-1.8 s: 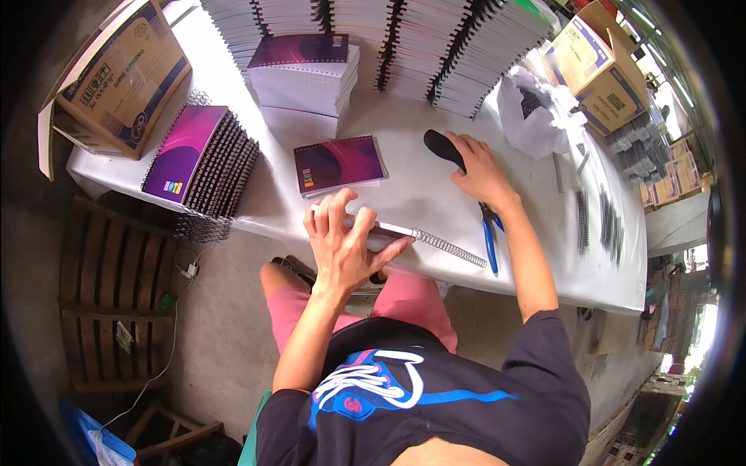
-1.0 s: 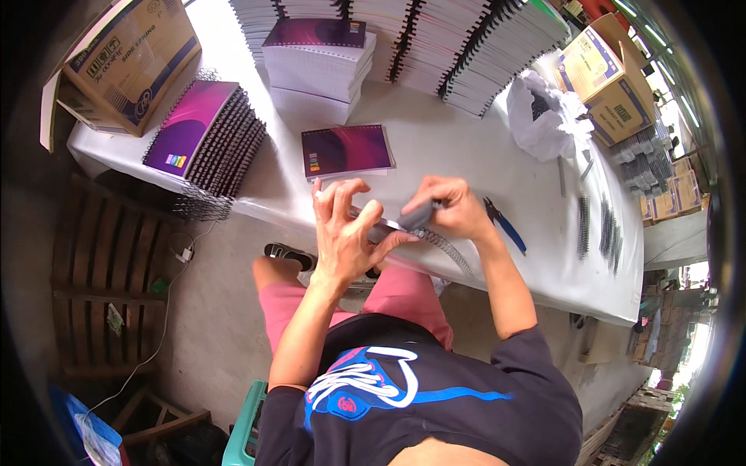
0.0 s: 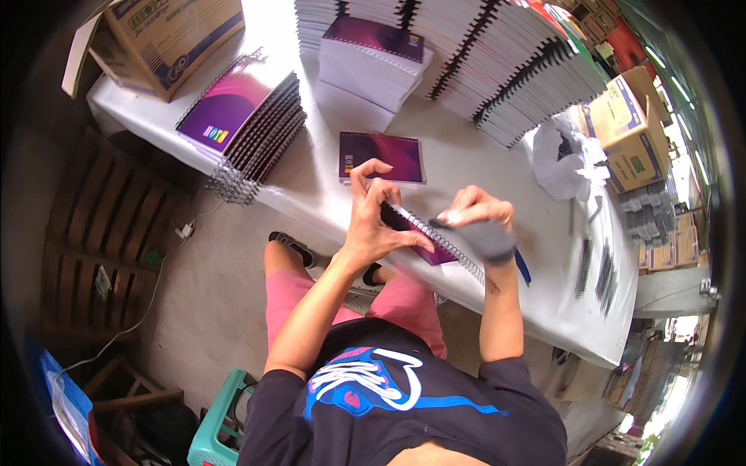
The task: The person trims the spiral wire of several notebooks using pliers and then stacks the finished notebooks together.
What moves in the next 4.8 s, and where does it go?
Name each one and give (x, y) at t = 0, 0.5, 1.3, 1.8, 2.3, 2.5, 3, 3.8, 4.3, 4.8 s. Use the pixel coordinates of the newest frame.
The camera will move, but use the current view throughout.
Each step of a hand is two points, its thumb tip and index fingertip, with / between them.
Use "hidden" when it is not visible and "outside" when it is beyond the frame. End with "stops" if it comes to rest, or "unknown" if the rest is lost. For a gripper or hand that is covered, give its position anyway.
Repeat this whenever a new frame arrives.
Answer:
purple spiral notebook: (417, 236) (424, 240) (425, 210) (425, 196) (419, 193) (410, 201) (301, 15) (238, 105) (231, 100) (231, 100)
purple spiral notebook: (381, 156) (381, 156) (381, 156) (381, 156) (381, 156) (381, 156) (381, 156) (381, 156) (381, 156) (369, 169)
black rubber pad: (480, 238) (409, 211) (463, 190) stops
blue-handled pliers: (521, 264) (521, 264) (501, 271) (442, 275) (508, 245) (517, 251) stops
black spiral wire coil: (441, 241) (437, 241) (435, 204) (443, 195) (426, 179) (418, 181) (289, 16) (263, 123) (252, 111) (252, 111)
left hand: (429, 246)/(390, 198) (429, 250)/(385, 185) (421, 231)/(407, 211) (411, 230)/(410, 223) (387, 195)/(354, 178) (346, 201)/(321, 181) (165, 132)/(165, 115) (190, 122)/(195, 108) (278, 193)/(279, 159) (371, 186)/(369, 132)
right hand: (451, 228)/(441, 212) (421, 210)/(404, 197) (484, 277)/(497, 245) (430, 291)/(433, 258) (501, 252)/(512, 237) (487, 219)/(490, 173) outside (253, 75)/(265, 48) (535, 181)/(551, 160) (567, 202)/(576, 194)

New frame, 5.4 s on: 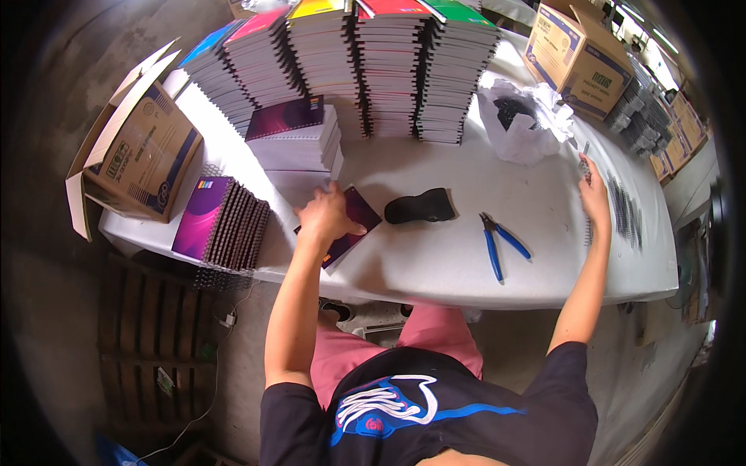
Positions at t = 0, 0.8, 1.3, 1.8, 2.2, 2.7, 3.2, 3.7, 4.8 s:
purple spiral notebook: (347, 224) (361, 249) (365, 267) (361, 265) (364, 257) (364, 271) (358, 274) (369, 251) (372, 262)
black rubber pad: (420, 207) (420, 207) (420, 207) (420, 207) (420, 207) (420, 207) (420, 207) (420, 207) (417, 249)
black spiral wire coil: (585, 170) (406, 242) (429, 244) (432, 248) (418, 247) (417, 263) (417, 275) (422, 256) (440, 267)
left hand: (361, 236)/(330, 187) (358, 253)/(346, 225) (406, 259)/(365, 255) (403, 261)/(375, 255) (406, 256)/(377, 252) (405, 267)/(378, 271) (397, 275)/(378, 284) (401, 260)/(379, 226) (406, 267)/(366, 257)
right hand: (582, 183)/(580, 155) (392, 254)/(387, 214) (427, 255)/(418, 232) (419, 250)/(410, 241) (419, 248)/(410, 244) (417, 263)/(405, 258) (417, 276)/(404, 271) (409, 268)/(410, 248) (413, 254)/(410, 253)

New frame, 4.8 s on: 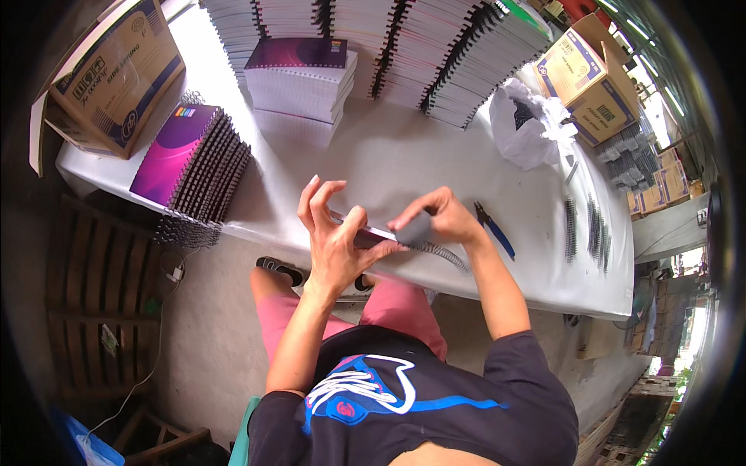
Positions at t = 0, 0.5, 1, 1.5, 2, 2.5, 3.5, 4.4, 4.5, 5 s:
purple spiral notebook: (364, 233) (371, 233) (372, 224) (377, 230) (381, 230) (374, 203) (354, 188) (175, 136) (186, 151) (174, 148)
black rubber pad: (415, 227) (417, 215) (446, 232) (380, 208) (369, 197) (407, 173) stops
blue-handled pliers: (492, 228) (492, 228) (492, 228) (492, 228) (492, 228) (477, 236) (399, 259) (494, 238) stops
black spiral wire coil: (434, 249) (425, 249) (419, 239) (411, 239) (390, 232) (379, 197) (361, 180) (153, 127) (163, 137) (156, 135)
left hand: (399, 243)/(358, 227) (404, 248)/(365, 224) (397, 239)/(360, 207) (393, 243)/(334, 195) (394, 244)/(336, 195) (366, 216)/(354, 200) (338, 211)/(315, 189) (125, 178)/(128, 157) (142, 167)/(153, 153) (79, 226)/(84, 192)
right hand: (407, 231)/(403, 229) (424, 212)/(407, 205) (417, 217)/(403, 209) (393, 211)/(370, 203) (388, 200)/(369, 190) (474, 251)/(489, 226) (391, 271)/(386, 235) (178, 96)/(197, 76) (197, 116)/(209, 91) (315, 82)/(321, 62)

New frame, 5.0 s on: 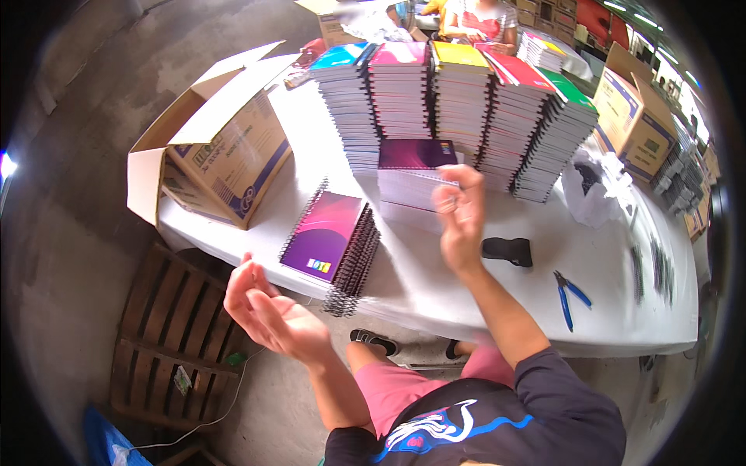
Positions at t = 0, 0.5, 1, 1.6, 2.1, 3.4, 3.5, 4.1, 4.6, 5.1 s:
stack of unbound notebooks: (416, 172) (407, 175) (416, 171) (407, 172) (404, 179) (479, 283) (475, 282) (467, 285) (474, 281) (470, 273)
loose purple notebook cover: (417, 154) (403, 157) (409, 151) (392, 154) (384, 162) (433, 302) (433, 302) (433, 318) (448, 318) (410, 357)
left hand: (246, 291)/(247, 263) (382, 189)/(401, 201) (425, 160)/(429, 177) (415, 170)/(413, 174) (422, 176)/(411, 180) (451, 325)/(466, 242) (447, 326)/(456, 237) (470, 327)/(405, 246) (475, 328)/(411, 247) (472, 311)/(392, 247)
right hand: (441, 189)/(442, 171) (445, 155)/(435, 174) (439, 160)/(436, 164) (423, 169)/(430, 156) (423, 165)/(430, 161) (479, 315)/(508, 235) (479, 315)/(506, 235) (474, 337)/(511, 250) (499, 331)/(511, 247) (473, 312)/(504, 234)

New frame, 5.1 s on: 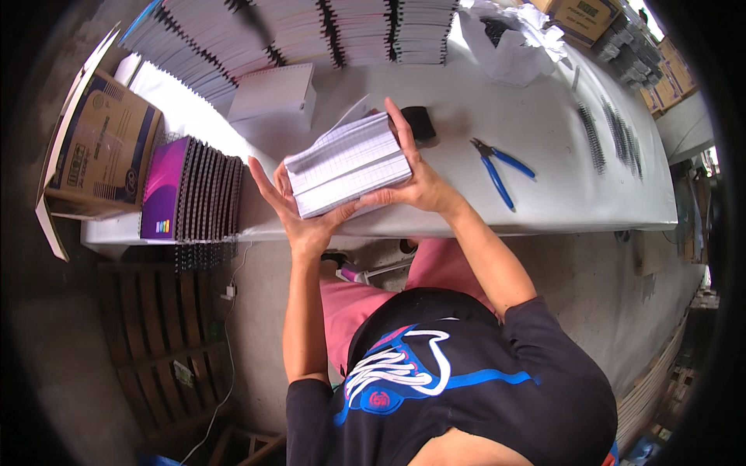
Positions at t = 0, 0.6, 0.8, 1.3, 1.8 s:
stack of unbound notebooks: (347, 165) (334, 182) (341, 186) (348, 179) (344, 186)
left hand: (363, 211)/(241, 168) (363, 219)/(257, 175) (370, 218)/(259, 175) (365, 207)/(265, 170) (352, 241)/(236, 181)
right hand: (365, 213)/(384, 107) (389, 212)/(389, 125) (389, 249)/(408, 147) (352, 344)/(342, 273) (379, 197)/(381, 126)

